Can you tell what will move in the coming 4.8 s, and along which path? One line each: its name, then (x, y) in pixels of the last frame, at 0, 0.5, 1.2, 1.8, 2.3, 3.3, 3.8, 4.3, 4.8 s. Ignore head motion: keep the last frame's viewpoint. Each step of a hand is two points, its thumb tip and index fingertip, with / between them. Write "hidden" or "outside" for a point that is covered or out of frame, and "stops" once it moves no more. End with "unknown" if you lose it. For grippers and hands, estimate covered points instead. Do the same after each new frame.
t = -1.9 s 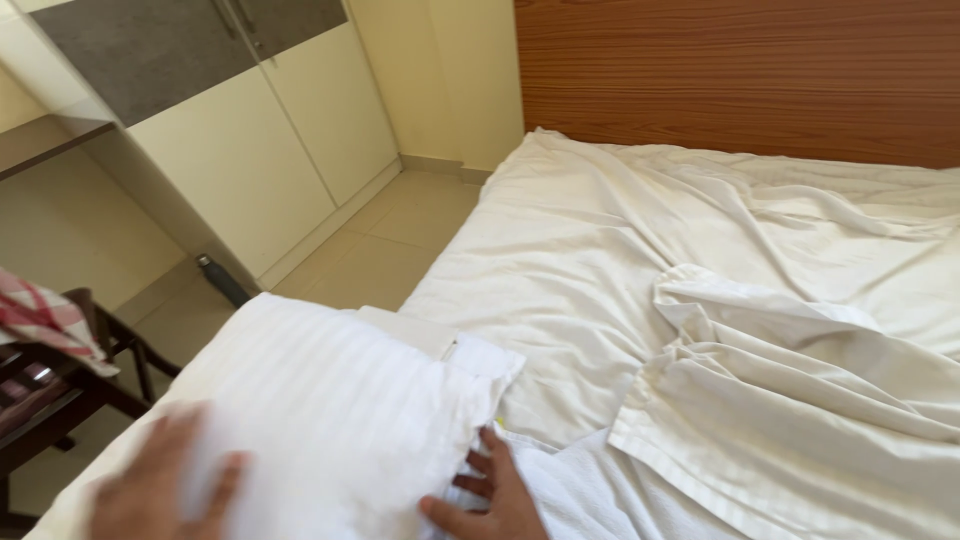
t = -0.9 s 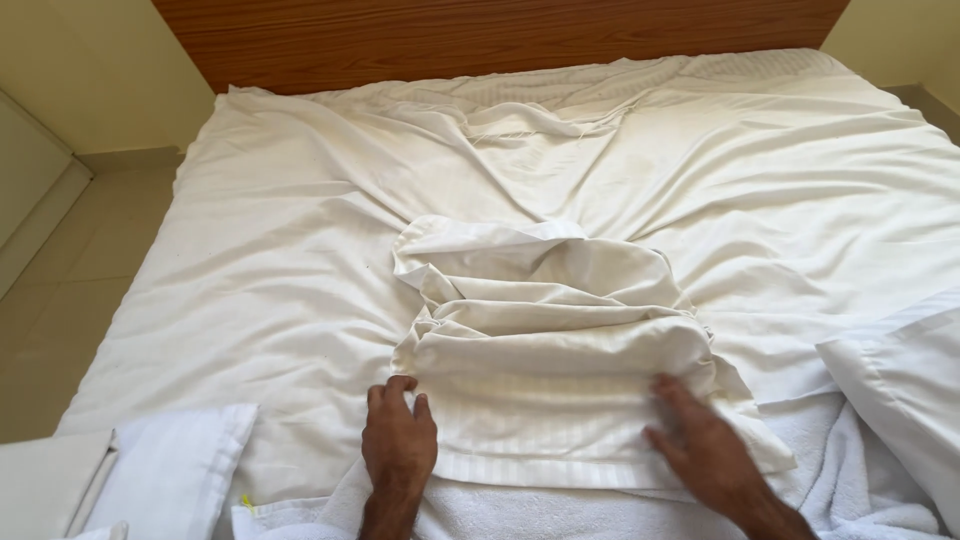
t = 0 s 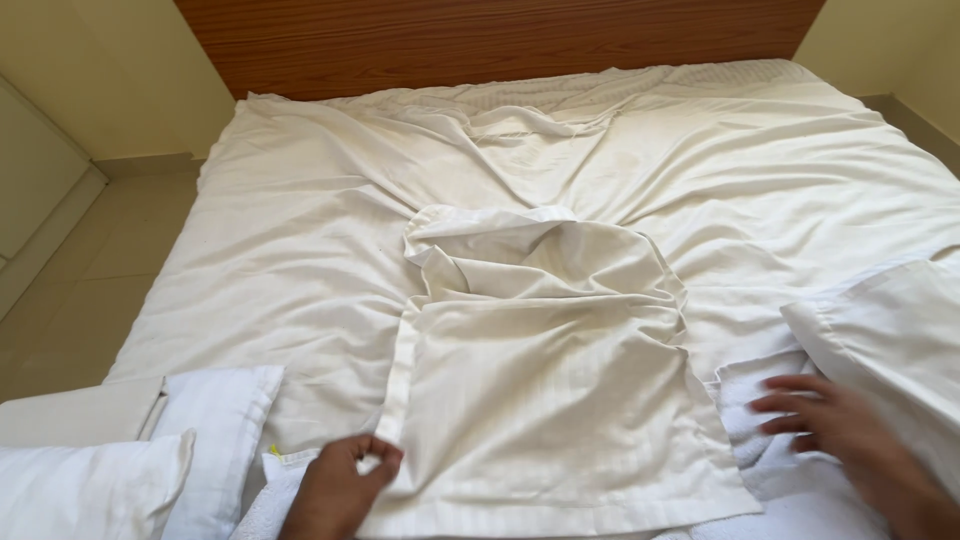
white striped pillowcase: (547, 368) (558, 365) (556, 365) (577, 337) (557, 408) (597, 479) (586, 463) (597, 460) (598, 464)
left hand: (390, 430)/(392, 426) (389, 422)/(390, 440) (421, 430)/(393, 445) (470, 261)/(454, 224) (552, 378)/(547, 329) (536, 444)/(547, 410) (495, 392)/(505, 383) (569, 456)/(578, 435) (443, 406)/(446, 358)
right hand: (796, 378)/(788, 370) (752, 382)/(744, 385) (792, 399)/(790, 404) (657, 262)/(674, 257) (650, 470)/(628, 460) (610, 471)/(618, 437) (673, 452)/(659, 423) (631, 480)/(617, 451) (798, 514)/(785, 498)

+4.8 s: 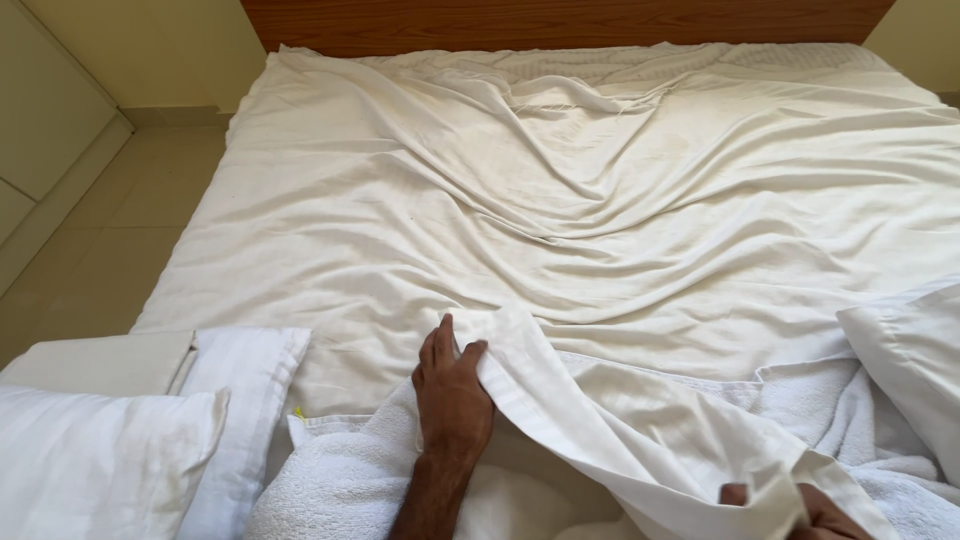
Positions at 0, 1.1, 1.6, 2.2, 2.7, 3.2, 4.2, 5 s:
white striped pillowcase: (615, 457) (653, 472) (632, 392) (586, 218) (581, 220) (579, 214) (594, 234) (596, 245)
left hand: (469, 386)/(476, 338) (451, 458)/(458, 437) (453, 291)/(461, 290) (494, 135)/(450, 89) (434, 311)/(390, 289) (407, 298)/(411, 320) (420, 386)/(406, 385) (440, 351)/(417, 351)
right hand: (813, 527)/(800, 509) (804, 472)/(809, 440) (845, 326)/(839, 334) (747, 108)/(779, 63) (721, 381)/(745, 370) (740, 352)/(743, 361) (811, 392)/(815, 388) (680, 399)/(709, 349)

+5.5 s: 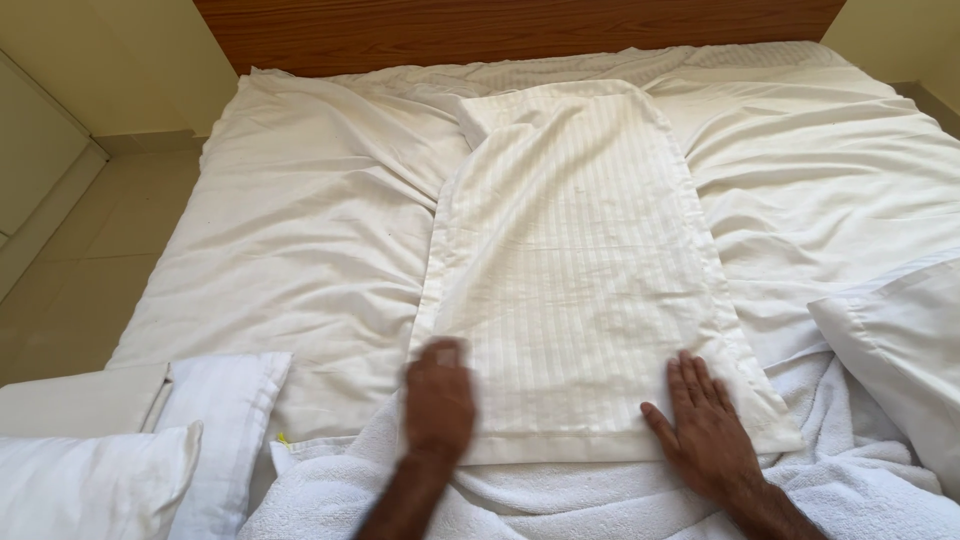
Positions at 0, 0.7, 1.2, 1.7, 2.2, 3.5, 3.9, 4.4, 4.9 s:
left hand: (456, 385)/(441, 360) (552, 402)/(531, 349) (495, 379)/(466, 332) (453, 355)/(410, 331) (399, 330)/(399, 346) (479, 366)/(445, 324) (465, 361)/(422, 326) (538, 379)/(508, 329) (547, 387)/(522, 337)
right hand: (641, 409)/(668, 360) (592, 407)/(606, 354) (659, 382)/(694, 344) (718, 354)/(740, 342) (738, 335)/(744, 342) (680, 364)/(709, 327) (687, 362)/(725, 327) (629, 390)/(653, 335) (618, 410)/(631, 358)

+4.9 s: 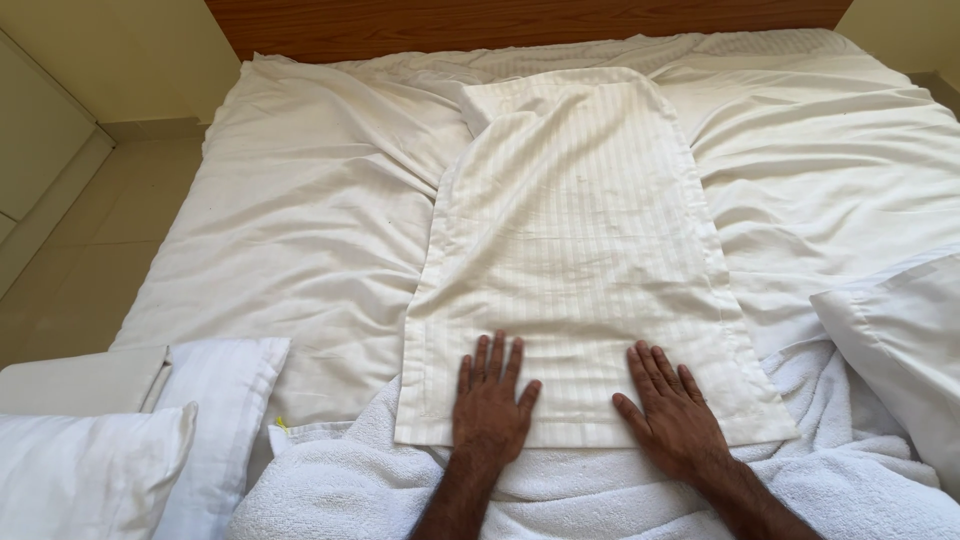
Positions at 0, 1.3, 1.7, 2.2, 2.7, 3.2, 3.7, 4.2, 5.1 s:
left hand: (546, 379)/(522, 329) (453, 356)/(416, 327) (582, 410)/(566, 358) (549, 381)/(523, 336) (524, 377)/(486, 336) (483, 370)/(436, 341) (483, 368)/(436, 339) (470, 353)/(429, 328) (473, 356)/(436, 327)
right hand: (616, 403)/(631, 352) (672, 376)/(718, 345) (587, 414)/(594, 359) (604, 389)/(623, 342) (645, 391)/(679, 352) (656, 400)/(713, 368) (686, 380)/(752, 366) (665, 372)/(703, 330) (681, 364)/(714, 329)

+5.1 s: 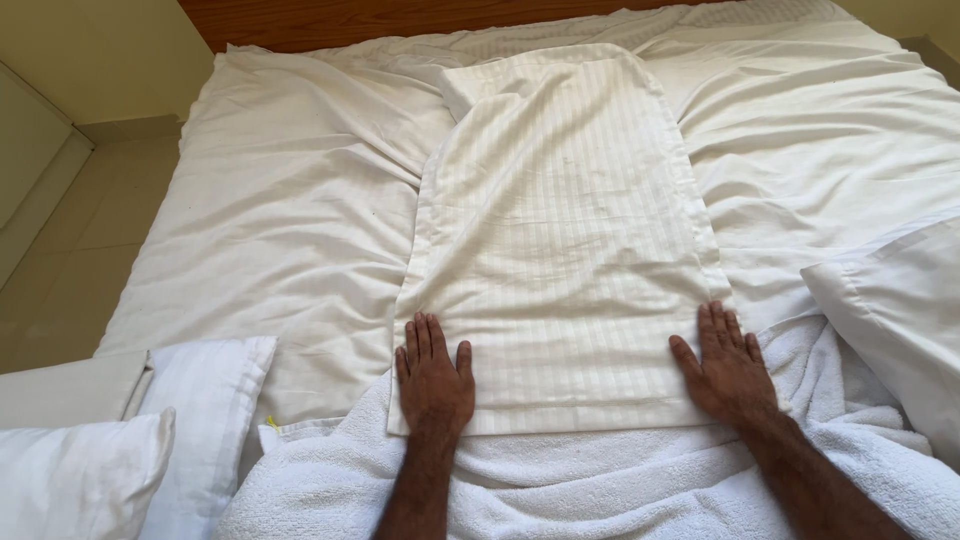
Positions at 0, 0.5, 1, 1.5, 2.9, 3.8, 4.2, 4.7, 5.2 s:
left hand: (464, 344)/(426, 317) (442, 338)/(396, 317) (552, 379)/(528, 328) (475, 352)/(430, 322) (433, 354)/(377, 335) (473, 358)/(431, 328) (457, 350)/(413, 323) (498, 358)/(461, 319) (487, 360)/(454, 323)
right hand: (671, 344)/(703, 307) (675, 341)/(721, 310) (622, 369)/(645, 317) (671, 354)/(708, 315) (671, 367)/(719, 335) (627, 363)/(647, 320) (661, 340)/(692, 308) (628, 350)/(660, 304) (636, 365)/(661, 320)

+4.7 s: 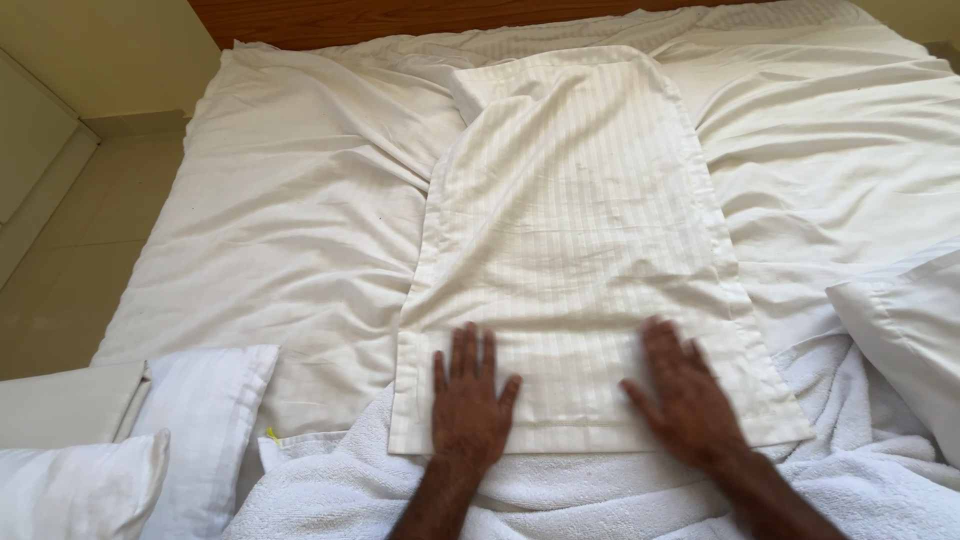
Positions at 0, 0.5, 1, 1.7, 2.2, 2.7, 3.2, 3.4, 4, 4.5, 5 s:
left hand: (512, 372)/(473, 330) (500, 374)/(467, 334) (473, 364)/(428, 334) (506, 367)/(470, 325) (480, 350)/(444, 317) (454, 347)/(408, 323) (427, 250)/(410, 249) (433, 204)/(421, 217) (406, 210)/(395, 203) (421, 352)/(399, 345) (398, 348)/(390, 353)
right hand: (648, 367)/(682, 319) (655, 382)/(681, 335) (680, 371)/(715, 334) (637, 370)/(667, 320) (652, 360)/(677, 316) (697, 344)/(735, 314) (701, 303)/(738, 277) (700, 312)/(742, 283) (697, 326)/(744, 287) (764, 349)/(805, 349) (798, 366)/(815, 356)

